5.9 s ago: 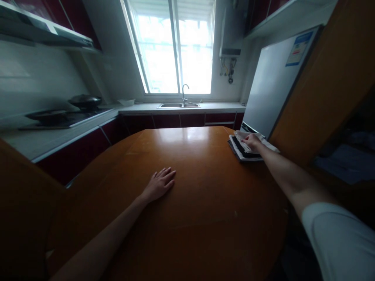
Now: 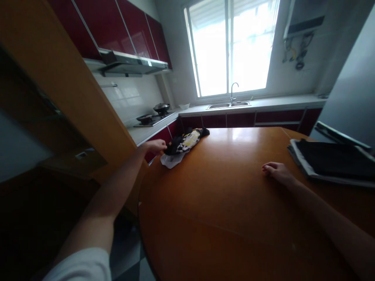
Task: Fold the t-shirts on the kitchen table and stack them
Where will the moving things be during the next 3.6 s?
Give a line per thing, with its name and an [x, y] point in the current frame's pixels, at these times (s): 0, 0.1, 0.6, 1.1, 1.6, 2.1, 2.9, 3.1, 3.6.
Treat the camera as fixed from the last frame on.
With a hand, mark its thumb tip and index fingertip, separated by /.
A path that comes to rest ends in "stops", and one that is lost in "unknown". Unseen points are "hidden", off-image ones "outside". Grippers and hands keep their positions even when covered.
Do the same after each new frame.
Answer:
plain black t-shirt: [335, 159] [335, 159] [343, 157] [248, 184] [207, 196] [199, 139] [185, 147] [171, 151] [171, 151]
white t-shirt: [308, 169] [308, 169] [308, 169] [308, 169] [308, 169] [308, 169] [308, 169] [343, 161] [321, 166]
left hand: [170, 139]/[163, 141] [171, 154]/[165, 153] [199, 153]/[198, 156] [211, 149]/[213, 148] [211, 182]/[211, 177] [185, 102]/[189, 105] [181, 145]/[175, 144] [186, 144]/[183, 145] [199, 143]/[198, 144]
right hand: [262, 167]/[262, 169] [264, 165]/[264, 167] [313, 160]/[318, 159] [263, 164]/[252, 161] [270, 162]/[267, 164] [265, 167]/[266, 169] [278, 161]/[275, 161] [300, 161]/[303, 158] [274, 158]/[275, 162]

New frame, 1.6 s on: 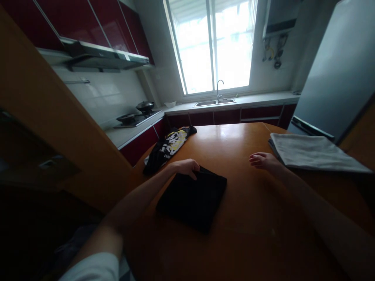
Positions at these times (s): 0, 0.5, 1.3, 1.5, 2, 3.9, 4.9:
plain black t-shirt: [192, 197] [183, 139] [169, 148] [146, 158] stops
white t-shirt: [311, 153] [311, 153] [311, 153] [312, 152] [294, 157] [172, 150] [163, 163]
gray t-shirt with black lettering: hidden hidden hidden hidden [328, 154] [312, 156] [246, 175]
left hand: [198, 181]/[198, 176] [167, 100]/[172, 104] [166, 146]/[160, 146] [172, 145]/[169, 145] [185, 142]/[185, 144] [178, 159]/[175, 151] [225, 160]/[221, 154]
right hand: [253, 157]/[250, 158] [249, 162]/[250, 164] [260, 155]/[258, 156] [279, 153]/[281, 151] [256, 152]/[257, 156] [274, 156]/[281, 152] [274, 152]/[272, 152]

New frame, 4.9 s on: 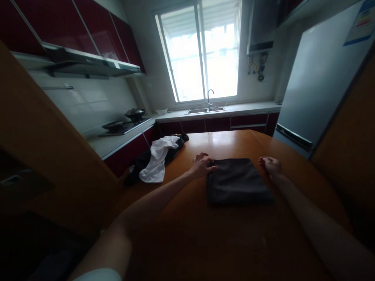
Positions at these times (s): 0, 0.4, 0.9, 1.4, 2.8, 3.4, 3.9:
gray t-shirt with black lettering: [237, 182] [238, 181] [201, 159] [167, 139] [162, 149] stops
left hand: [216, 167]/[212, 161] [216, 170]/[220, 166] unknown
right hand: [262, 158]/[260, 158] [264, 159]/[262, 158] [264, 160]/[262, 159] [261, 161]/[258, 161] [226, 176]/[228, 164] [226, 178]/[228, 168] [227, 179]/[229, 169]

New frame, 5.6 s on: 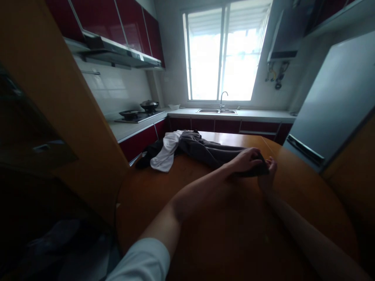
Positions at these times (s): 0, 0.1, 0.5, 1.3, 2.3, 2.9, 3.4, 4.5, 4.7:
gray t-shirt with black lettering: [216, 154] [218, 158] [228, 162] [239, 161] [233, 165] [232, 165] [242, 173] [231, 195] [230, 191]
left hand: [256, 159]/[257, 152] [256, 166]/[259, 158] [198, 154]/[199, 149] [214, 163]/[218, 158] [204, 157]/[207, 153] [198, 158]/[201, 151] [180, 172]/[181, 173] [215, 142]/[212, 145] [224, 141]/[221, 142]
right hand: [262, 163]/[267, 157] [267, 164]/[270, 156] [229, 177]/[229, 169] [272, 171]/[268, 161] [260, 167]/[253, 161] [253, 163]/[249, 160] [318, 199]/[305, 192] [290, 169]/[292, 168] [286, 163]/[289, 159]

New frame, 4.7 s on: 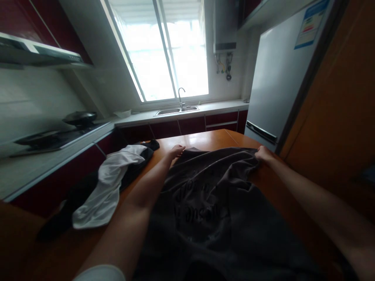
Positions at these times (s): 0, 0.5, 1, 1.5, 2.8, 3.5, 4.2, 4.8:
gray t-shirt with black lettering: [208, 207] [203, 199] [202, 201] [205, 200] [203, 196] [203, 196] [204, 198] [203, 200]
left hand: [189, 148]/[186, 150] [172, 140]/[174, 139] [167, 149]/[165, 147] [172, 151]/[171, 149] [182, 232]/[182, 222] [179, 229]/[183, 225] unknown
right hand: [253, 155]/[255, 150] [247, 136]/[244, 134] [218, 141]/[221, 133] [219, 143]/[222, 140] [226, 209]/[229, 201] [230, 207]/[226, 201] [338, 190]/[327, 179] outside

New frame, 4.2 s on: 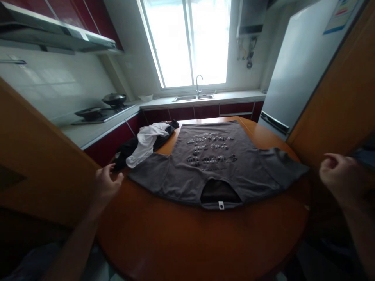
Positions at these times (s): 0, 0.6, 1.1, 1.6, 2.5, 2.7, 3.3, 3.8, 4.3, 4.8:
right hand: [320, 157]/[315, 151] [247, 203]/[239, 203] [250, 213]/[245, 214] [249, 190]/[249, 175] [240, 192]/[235, 177] [239, 198]/[234, 181] [237, 206]/[230, 187] [239, 182]/[236, 169] [236, 149]/[239, 141] [235, 128]/[238, 125]

